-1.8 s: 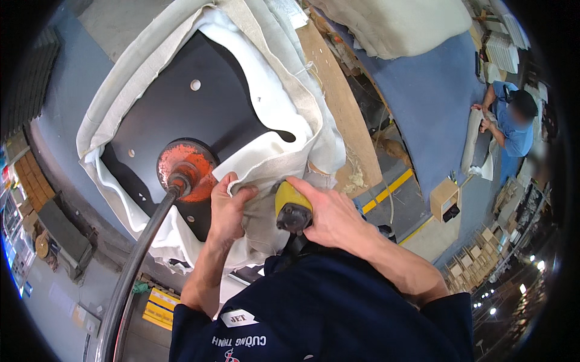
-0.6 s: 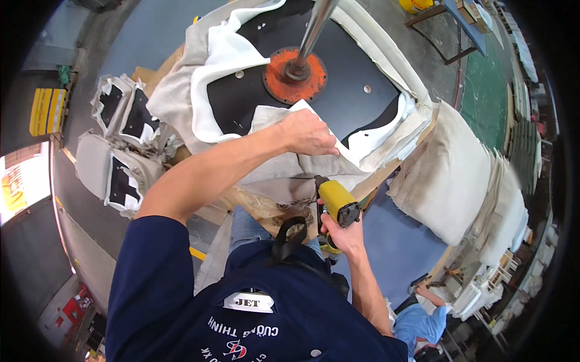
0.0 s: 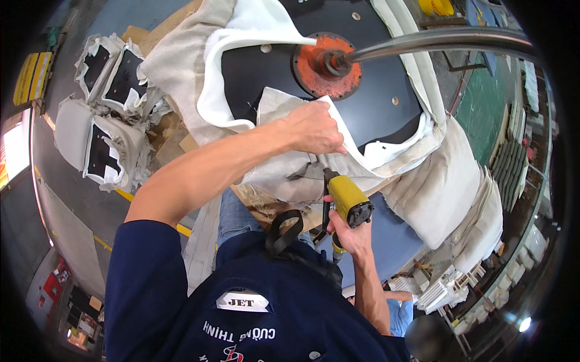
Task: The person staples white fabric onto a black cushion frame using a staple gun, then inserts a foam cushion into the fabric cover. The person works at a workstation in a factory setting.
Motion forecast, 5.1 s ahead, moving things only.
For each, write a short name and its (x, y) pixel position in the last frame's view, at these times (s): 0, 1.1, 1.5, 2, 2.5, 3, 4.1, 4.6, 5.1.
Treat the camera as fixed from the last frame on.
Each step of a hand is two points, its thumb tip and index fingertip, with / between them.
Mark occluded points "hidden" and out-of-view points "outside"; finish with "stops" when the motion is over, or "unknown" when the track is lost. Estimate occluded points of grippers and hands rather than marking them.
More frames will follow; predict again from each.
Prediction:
yellow pneumatic staple gun: (348, 201) (350, 212) (350, 205) (345, 186) (352, 182) (353, 207) (357, 181) (387, 196) (400, 158)
black seat frame with white fabric cover: (313, 80) (330, 86) (328, 84) (320, 83) (322, 79) (331, 84) (330, 83) (340, 83) (331, 80)
left hand: (339, 156)/(319, 141) (338, 162)/(335, 143) (329, 165)/(324, 152) (331, 162)/(319, 152) (331, 159)/(314, 152) (337, 166)/(328, 155) (334, 163)/(321, 159) (366, 154)/(365, 137) (371, 141)/(373, 134)
right hand: (331, 212)/(332, 191) (335, 223)/(337, 204) (336, 219)/(340, 195) (335, 205)/(340, 179) (342, 201)/(344, 182) (341, 220)/(350, 190) (349, 197)/(352, 175) (373, 207)/(374, 194) (389, 169)/(387, 166)

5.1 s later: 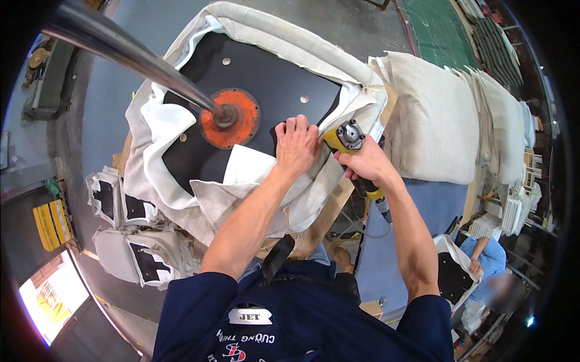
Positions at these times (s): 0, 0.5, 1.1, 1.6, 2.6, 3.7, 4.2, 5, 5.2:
yellow pneumatic staple gun: (345, 138) (341, 135) (338, 137) (336, 144) (327, 161) (333, 195) (308, 233) (291, 224) (280, 213)
left hand: (317, 142)/(313, 136) (315, 139)/(313, 126) (324, 190)/(326, 159) (323, 189)/(322, 160) (260, 202)/(254, 177) (224, 192)/(222, 189) (255, 201)/(255, 194) (251, 142)/(259, 142) (254, 138)/(263, 139)
right hand: (339, 156)/(339, 154) (340, 153)/(342, 148) (337, 158)/(338, 157) (335, 165)/(335, 166) (326, 178)/(327, 172) (332, 214)/(323, 187) (303, 245)/(314, 212) (281, 241)/(308, 209) (274, 233)/(297, 208)

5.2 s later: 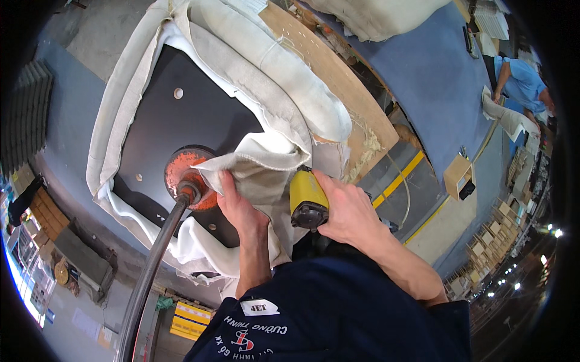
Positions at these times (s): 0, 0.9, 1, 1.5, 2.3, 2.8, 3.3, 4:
yellow pneumatic staple gun: (308, 199) (308, 210) (304, 207) (301, 202) (335, 203) (312, 205) (304, 215) (309, 162)
black seat frame with white fabric cover: (204, 145) (209, 150) (209, 147) (208, 146) (211, 159) (209, 159) (212, 157) (204, 165)
left hand: (220, 172)/(229, 159) (222, 140)/(234, 132) (225, 131)/(236, 126) (240, 97)/(252, 104) (259, 170)/(268, 179) (263, 155)/(273, 160) (260, 153)/(265, 145) (257, 143)/(252, 133)
right hand: (319, 221)/(318, 176) (321, 232)/(316, 182) (318, 228)/(313, 180) (314, 224)/(307, 179) (331, 218)/(331, 181) (319, 220)/(313, 182) (314, 233)/(309, 187) (319, 184)/(311, 154)

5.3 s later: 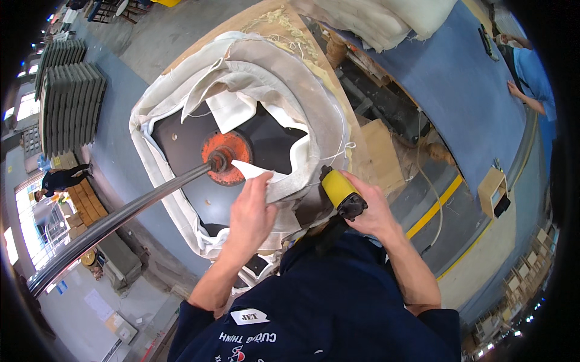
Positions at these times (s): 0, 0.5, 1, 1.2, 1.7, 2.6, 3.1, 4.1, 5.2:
yellow pneumatic staple gun: (342, 193) (336, 221) (296, 204) (295, 200) (337, 170) (310, 169) (313, 169) (307, 158) (320, 158)
black seat frame with white fabric cover: (234, 145) (236, 141) (233, 141) (233, 142) (221, 161) (224, 165) (225, 167) (226, 163) (228, 161)
left hand: (269, 198)/(268, 178) (277, 178)/(281, 166) (252, 177)/(256, 164) (250, 174)/(251, 164) (250, 177)/(232, 164) (279, 138)/(271, 149) (273, 153)/(262, 165) (273, 161)/(264, 172) (290, 156)/(280, 164)
right hand: (342, 209)/(340, 172) (332, 236)/(336, 195) (305, 223)/(307, 182) (305, 219)/(306, 181) (338, 190)/(330, 163) (321, 189)/(318, 183) (322, 189)/(318, 176) (317, 177)/(321, 168) (327, 179)/(327, 168)

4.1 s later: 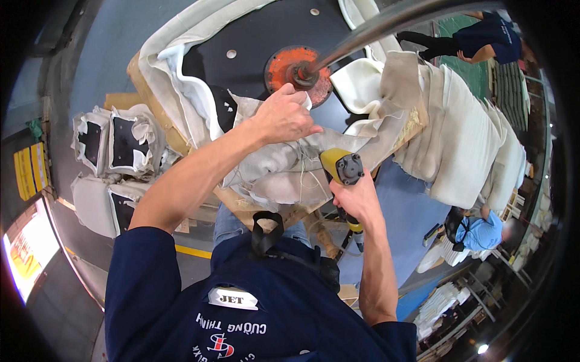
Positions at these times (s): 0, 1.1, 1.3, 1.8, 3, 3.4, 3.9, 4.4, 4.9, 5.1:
yellow pneumatic staple gun: (341, 167) (345, 177) (349, 177) (352, 168) (375, 158) (369, 145) (324, 169) (295, 214) (291, 218) (286, 204)
black seat frame with white fabric cover: (285, 83) (287, 84) (283, 85) (285, 85) (284, 81) (293, 82) (301, 94) (302, 99) stops
left hand: (316, 135)/(294, 127) (329, 148)/(312, 141) (326, 147)/(309, 141) (323, 144)/(305, 140) (325, 142)/(307, 139) (298, 137)/(291, 117) (257, 119)/(248, 114) (259, 158)/(263, 148) (290, 130)/(288, 124) (294, 125)/(291, 122)
right hand: (333, 184)/(336, 182) (334, 193)/(336, 186) (339, 189)/(339, 184) (345, 180)/(347, 173) (365, 173)/(364, 167) (364, 164)/(363, 152) (323, 188)/(327, 168) (284, 223)/(310, 201) (278, 229)/(307, 208) (272, 220)/(306, 198)

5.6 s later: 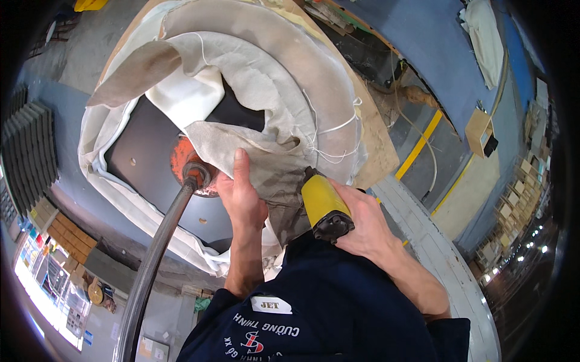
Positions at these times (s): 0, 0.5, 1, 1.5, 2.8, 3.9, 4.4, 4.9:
yellow pneumatic staple gun: (325, 206) (306, 185) (308, 176) (310, 169) (318, 169) (315, 161) (338, 148) (307, 161)
black seat frame with white fabric cover: (213, 145) (216, 126) (213, 117) (218, 125) (210, 121) (208, 115) (209, 124) (204, 123)
left hand: (238, 151)/(241, 137) (234, 119)/(236, 110) (243, 78)/(247, 79) (239, 65)/(242, 69) (262, 120)/(267, 125) (257, 100)/(261, 102) (275, 134)/(271, 139) (277, 128)/(272, 128)
right hand: (323, 227)/(327, 179) (315, 209)/(319, 160) (319, 202)/(321, 151) (328, 193)/(326, 147) (318, 187)/(316, 141) (322, 183)/(317, 137) (331, 166)/(335, 150) (316, 182)/(307, 143)

